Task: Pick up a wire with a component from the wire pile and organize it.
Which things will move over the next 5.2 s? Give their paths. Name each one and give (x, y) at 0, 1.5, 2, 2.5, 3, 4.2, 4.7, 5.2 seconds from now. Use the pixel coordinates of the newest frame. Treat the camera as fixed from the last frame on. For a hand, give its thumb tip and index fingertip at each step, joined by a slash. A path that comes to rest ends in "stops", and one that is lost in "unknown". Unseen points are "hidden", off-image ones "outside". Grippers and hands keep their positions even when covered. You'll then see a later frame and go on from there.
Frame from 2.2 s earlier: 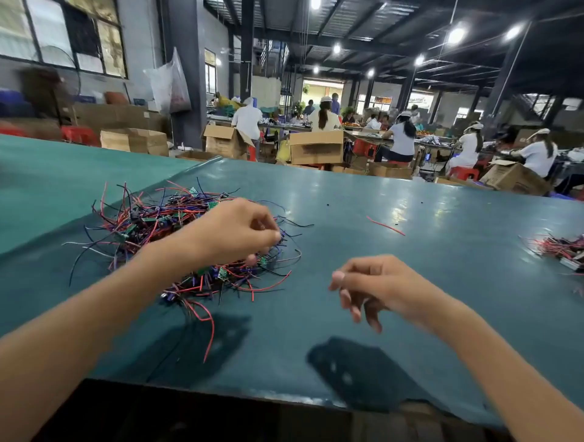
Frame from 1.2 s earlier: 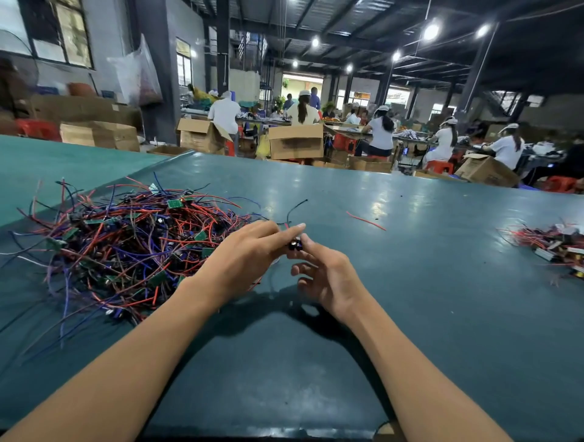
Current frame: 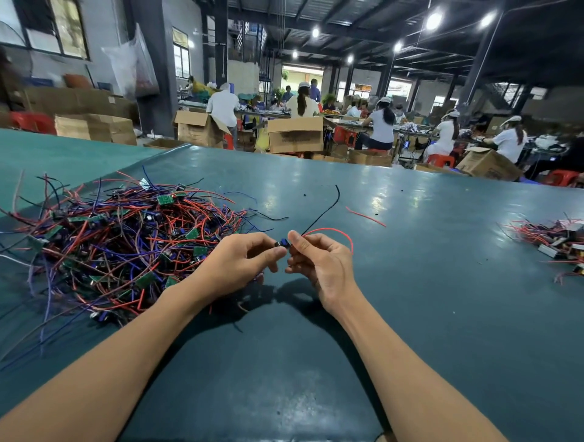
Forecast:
small circuit board with colored wires: (285, 243) (281, 261) (282, 219) (285, 213) (281, 221) (283, 223) (299, 231) (337, 271)
left hand: (284, 250)/(280, 256) (285, 256)/(281, 268) (282, 214)/(281, 229) (287, 213)/(285, 213) (287, 221)/(279, 222) (287, 221)/(282, 225) (291, 224)/(285, 219) (299, 261)/(292, 265)
right hand: (288, 236)/(294, 246) (346, 230)/(358, 243) (362, 233)/(361, 245) (325, 228)/(322, 229) (284, 219)/(281, 227) (354, 220)/(346, 222) (368, 226)/(360, 231) (407, 271)/(409, 273)

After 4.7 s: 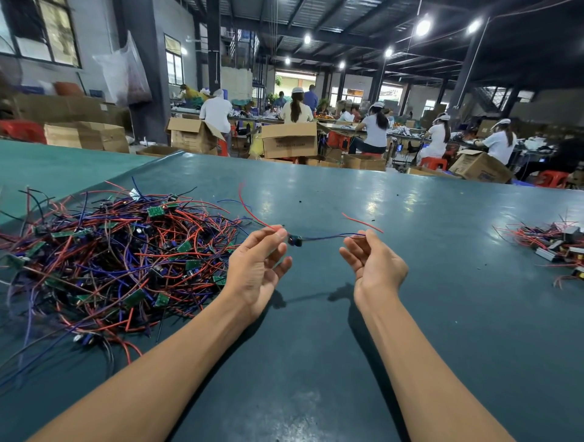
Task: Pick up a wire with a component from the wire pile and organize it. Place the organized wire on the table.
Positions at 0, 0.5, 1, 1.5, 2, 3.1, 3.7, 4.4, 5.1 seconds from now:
small circuit board with colored wires: (295, 241) (335, 281) (350, 302) (349, 307) (365, 318) (348, 307) stops
small circuit board with colored wires: hidden hidden hidden hidden hidden hidden (245, 224) (264, 176) (309, 235)
left hand: (287, 234)/(281, 230) (295, 271)/(288, 276) (297, 285)/(273, 265) (332, 294)/(335, 278) (338, 309)/(345, 301) (222, 249)/(214, 240) (241, 223)/(224, 232) (266, 173)/(265, 183) (307, 239)/(313, 252)
right hand: (366, 234)/(358, 239) (406, 280)/(409, 281) (378, 281)/(374, 255) (356, 310)/(357, 307) (371, 319)/(367, 316) (311, 258)/(294, 251) (355, 261)/(332, 253) (356, 262)/(334, 255) (313, 233)/(309, 235)

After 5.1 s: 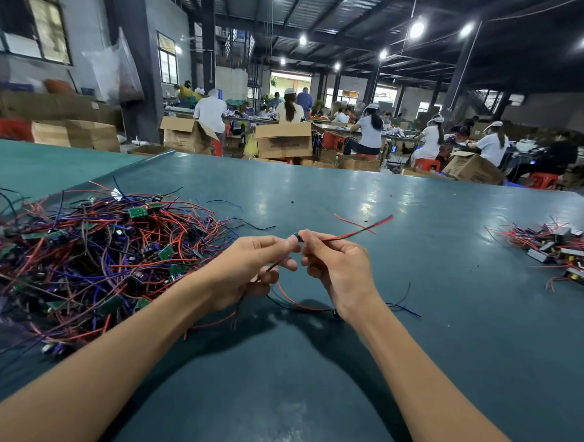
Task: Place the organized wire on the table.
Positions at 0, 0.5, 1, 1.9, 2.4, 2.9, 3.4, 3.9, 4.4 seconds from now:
small circuit board with colored wires: (298, 238) (300, 243) (292, 247) (334, 234) (339, 227) (268, 243) (262, 243) (303, 259) (349, 305)
left hand: (296, 241)/(303, 255) (296, 250)/(300, 271) (285, 253)/(285, 274) (295, 272)/(295, 292) (274, 220)/(283, 268) (283, 232)/(289, 245) (273, 229)/(282, 230) (274, 237)/(279, 237) (294, 304)/(297, 301)
right hand: (303, 236)/(298, 237) (316, 231)/(311, 240) (354, 227)/(348, 231) (338, 228)/(339, 237) (342, 224)/(331, 231) (294, 244)/(275, 260) (292, 240)/(277, 249) (340, 257)/(337, 258) (381, 307)/(381, 307)

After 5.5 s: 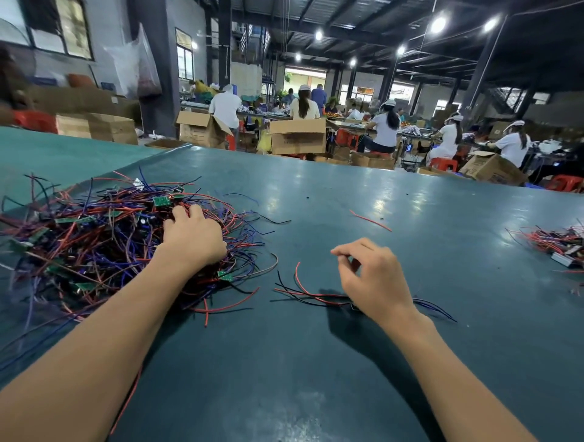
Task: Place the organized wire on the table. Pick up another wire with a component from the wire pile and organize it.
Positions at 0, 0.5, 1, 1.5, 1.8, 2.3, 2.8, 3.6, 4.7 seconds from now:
small circuit board with colored wires: (224, 277) (224, 277) (225, 278) (250, 186) (265, 186) (311, 252) (318, 244) (337, 237) (305, 259)
left hand: (223, 242)/(204, 232) (224, 234)/(208, 223) (227, 278)/(225, 272) (256, 183)/(251, 151) (262, 181)/(268, 172) (308, 241)/(312, 257) (320, 261)/(314, 266) (336, 236)/(339, 249) (304, 259)/(305, 273)
right hand: (345, 260)/(334, 257) (337, 269)/(326, 266) (331, 271)/(319, 268) (327, 269)/(317, 265) (308, 255)/(302, 255) (313, 241)/(311, 242) (321, 233)/(315, 237) (334, 226)/(341, 233) (375, 220)/(375, 227)

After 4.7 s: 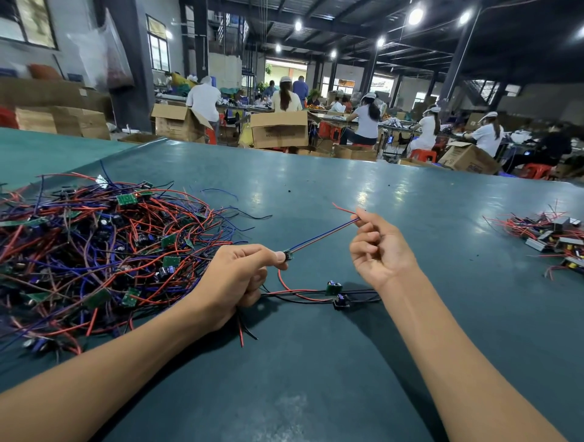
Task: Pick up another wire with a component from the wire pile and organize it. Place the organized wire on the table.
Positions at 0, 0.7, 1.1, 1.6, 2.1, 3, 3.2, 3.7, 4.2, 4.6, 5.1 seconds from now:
small circuit board with colored wires: (286, 255) (276, 237) (324, 226) (339, 219) (325, 213) (344, 219) (345, 225) (341, 270) (331, 274) (328, 280) (329, 280)
left hand: (283, 256)/(285, 270) (275, 237)/(287, 248) (288, 246)/(300, 266) (267, 227)/(293, 263) (268, 231)/(284, 257) (264, 231)/(276, 229) (262, 234)/(271, 225) (262, 267)/(268, 258) (249, 272)/(243, 247) (259, 249)/(257, 249) (180, 242)/(166, 241)
right hand: (356, 212)/(356, 219) (272, 225)/(272, 248) (320, 211)/(314, 227) (337, 209)/(325, 219) (326, 215)/(317, 207) (347, 212)/(350, 216) (371, 214)/(367, 217) (390, 267)/(402, 265) (405, 264)/(413, 269) (326, 272)/(321, 271) (319, 255)/(310, 253)

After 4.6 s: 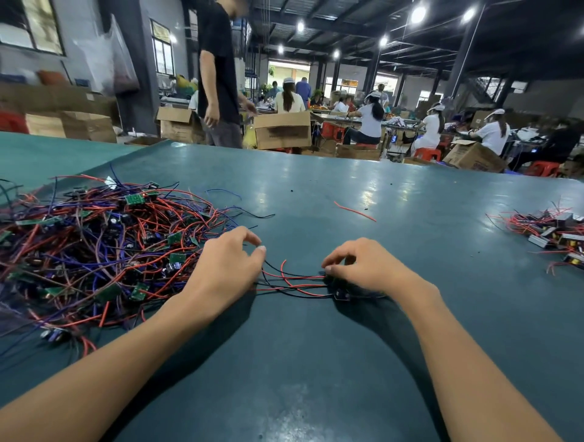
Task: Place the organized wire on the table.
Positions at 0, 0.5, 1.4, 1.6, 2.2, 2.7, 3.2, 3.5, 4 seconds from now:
small circuit board with colored wires: hidden (193, 244) (187, 129) (204, 104) (291, 234) (329, 216) (323, 222) (317, 233) (323, 230)
left hand: (262, 245)/(260, 246) (186, 239)/(173, 239) (178, 137)/(190, 120) (217, 111)/(209, 95) (291, 224)/(303, 227) (281, 228)/(288, 234) (280, 216)/(275, 216) (272, 227)/(274, 223) (199, 160)/(206, 159)
right hand: (327, 268)/(322, 267) (320, 252)/(312, 249) (318, 254)/(309, 254) (315, 250)/(306, 250) (306, 214)/(295, 228) (350, 209)/(346, 213) (373, 230)/(374, 228) (367, 226)/(362, 226) (350, 198)/(348, 192)

